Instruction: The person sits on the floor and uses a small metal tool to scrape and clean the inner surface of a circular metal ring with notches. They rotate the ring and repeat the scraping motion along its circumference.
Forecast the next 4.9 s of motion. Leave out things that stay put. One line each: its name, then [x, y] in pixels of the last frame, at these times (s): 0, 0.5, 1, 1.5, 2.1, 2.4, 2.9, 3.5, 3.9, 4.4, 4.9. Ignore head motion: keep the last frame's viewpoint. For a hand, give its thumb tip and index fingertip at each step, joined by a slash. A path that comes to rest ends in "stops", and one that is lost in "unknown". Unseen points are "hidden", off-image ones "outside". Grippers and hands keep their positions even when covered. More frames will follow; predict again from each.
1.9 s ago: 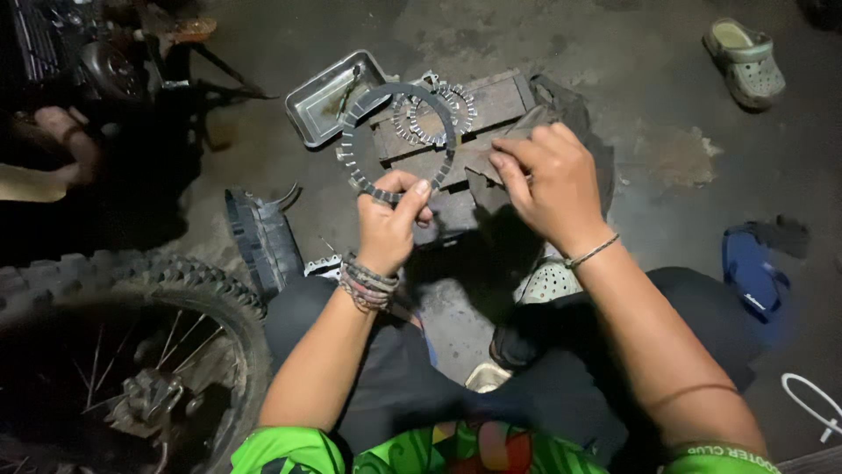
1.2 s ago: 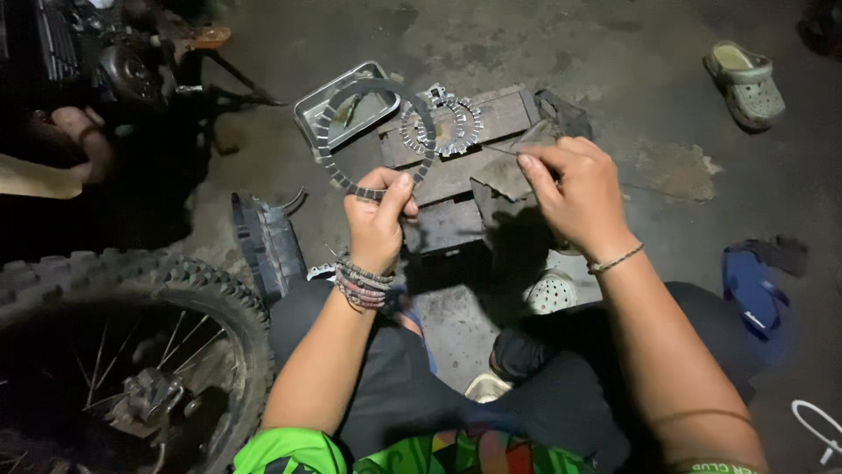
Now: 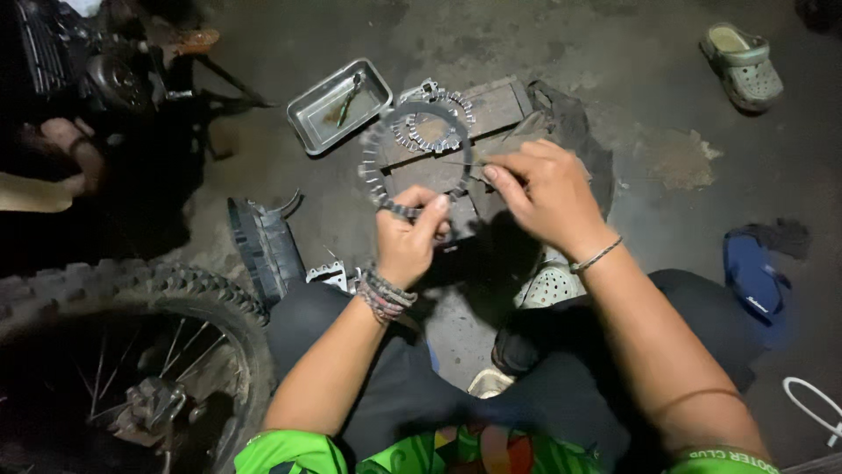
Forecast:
notched metal clutch ring: [417, 159] [349, 134] [392, 144] [406, 154] [378, 145] [370, 138] [382, 153] [385, 159] [375, 160] [378, 156] [385, 163]
thin rusty metal blade: [471, 165] [507, 149] [485, 158] [482, 163] [511, 147] [496, 142] [473, 144] [446, 150] stops
left hand: [446, 196]/[448, 207] [384, 167]/[391, 183] [421, 183]/[422, 196] [432, 190]/[432, 202] [410, 178]/[415, 194] [404, 173]/[406, 187] [418, 180]/[423, 200] [422, 184]/[425, 205] [414, 182]/[420, 199] [413, 182]/[420, 198] [423, 184]/[429, 203]
right hand: [489, 169]/[485, 167] [525, 158]/[527, 159] [502, 163]/[499, 162] [494, 167]/[492, 163] [515, 154]/[523, 152] [509, 150]/[507, 150] [486, 175]/[480, 121] [464, 198]/[447, 154] [465, 205]/[443, 164] [468, 200]/[443, 154] [469, 206]/[446, 162]

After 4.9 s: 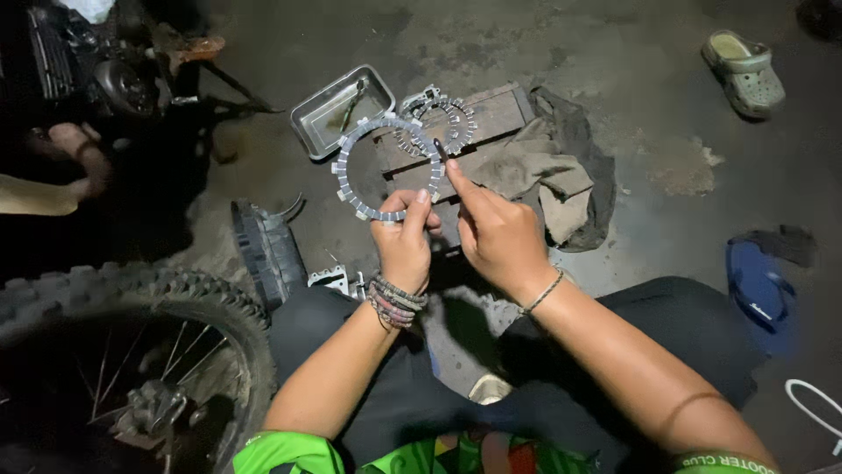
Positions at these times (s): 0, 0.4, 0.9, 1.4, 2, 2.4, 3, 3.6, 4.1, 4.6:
notched metal clutch ring: [388, 169] [389, 168] [393, 167] [389, 171] [372, 159] [390, 165] [391, 169] [379, 162] [385, 168] [361, 158]
left hand: [425, 190]/[431, 208] [424, 189]/[428, 207] [429, 191]/[433, 208] [423, 192]/[428, 207] [408, 183]/[414, 200] [425, 190]/[429, 208] [427, 194]/[433, 209] [416, 187]/[423, 204] [423, 193]/[428, 208] [399, 181]/[407, 197]

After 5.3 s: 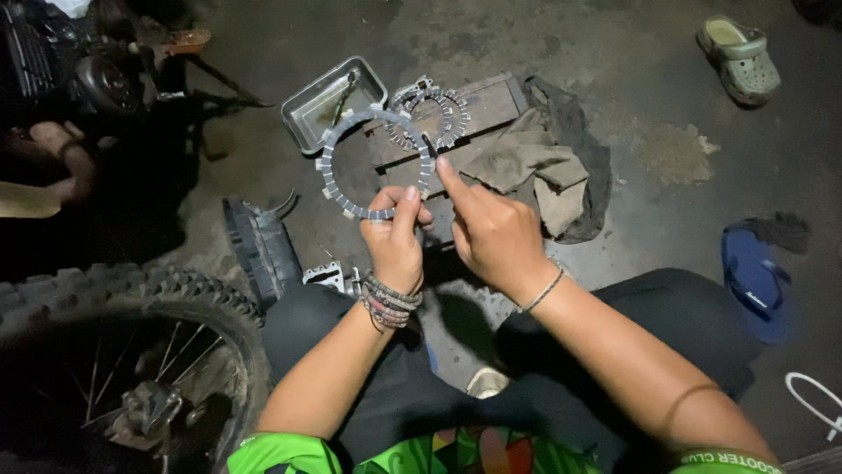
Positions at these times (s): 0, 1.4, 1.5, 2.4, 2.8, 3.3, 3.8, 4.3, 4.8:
notched metal clutch ring: [376, 163] [374, 162] [376, 165] [371, 165] [373, 165] [391, 172] [387, 173] [363, 160] [386, 168]
left hand: [413, 188]/[419, 205] [413, 186]/[421, 205] [415, 187]/[424, 205] [412, 187]/[420, 207] [414, 188]/[423, 209] [431, 197]/[436, 213] [430, 195]/[437, 210] [399, 182]/[407, 201] [425, 193]/[431, 210]

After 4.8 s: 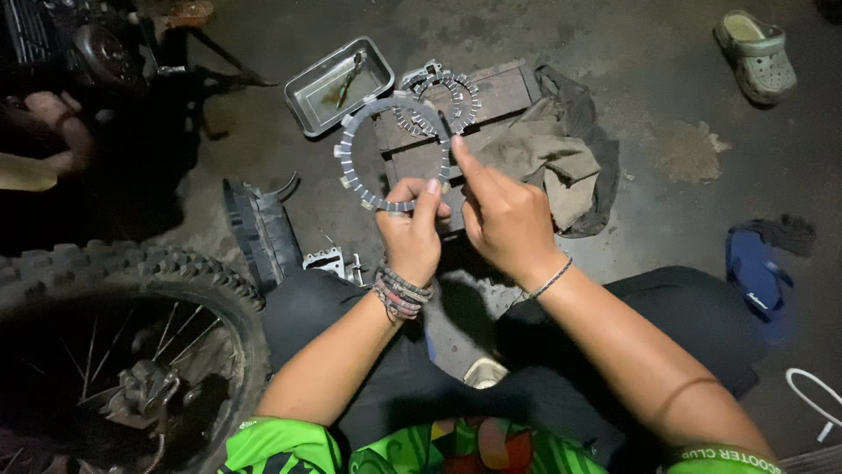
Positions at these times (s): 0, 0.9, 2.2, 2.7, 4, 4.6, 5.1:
notched metal clutch ring: [395, 153] [366, 139] [371, 141] [376, 142] [440, 152] [422, 135] [384, 127]
thin rusty metal blade: [450, 132] [445, 137] [444, 135] [442, 138] [500, 151] [487, 160] [452, 167]
left hand: [434, 181]/[439, 198] [405, 165]/[412, 181] [411, 167]/[416, 186] [416, 168]/[421, 189] [448, 199]/[440, 211] [446, 179]/[459, 200] [416, 168]/[429, 182]
right hand: [476, 195]/[453, 145] [481, 199]/[453, 156] [479, 197]/[450, 150] [476, 198]/[445, 150] [493, 164]/[489, 186] [497, 179]/[478, 183] [481, 198]/[463, 176]

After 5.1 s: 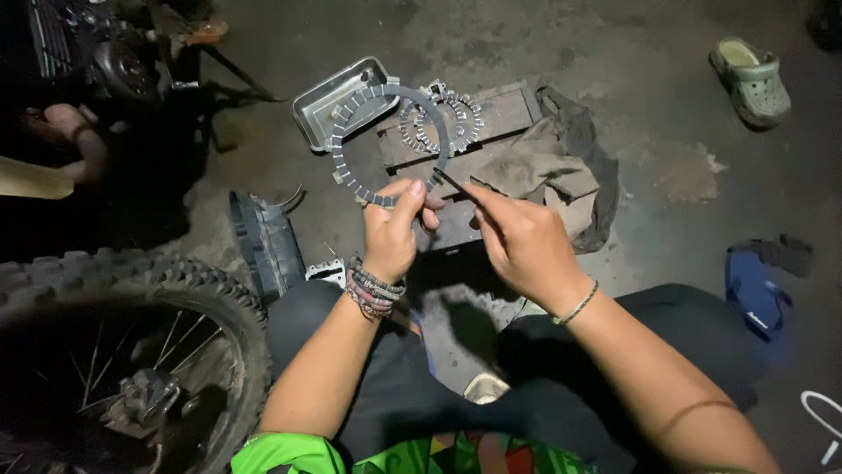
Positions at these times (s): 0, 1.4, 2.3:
notched metal clutch ring: [391, 145] [372, 140] [382, 145]
left hand: [421, 184]/[433, 198] [406, 176]/[420, 188] [417, 181]/[431, 202]

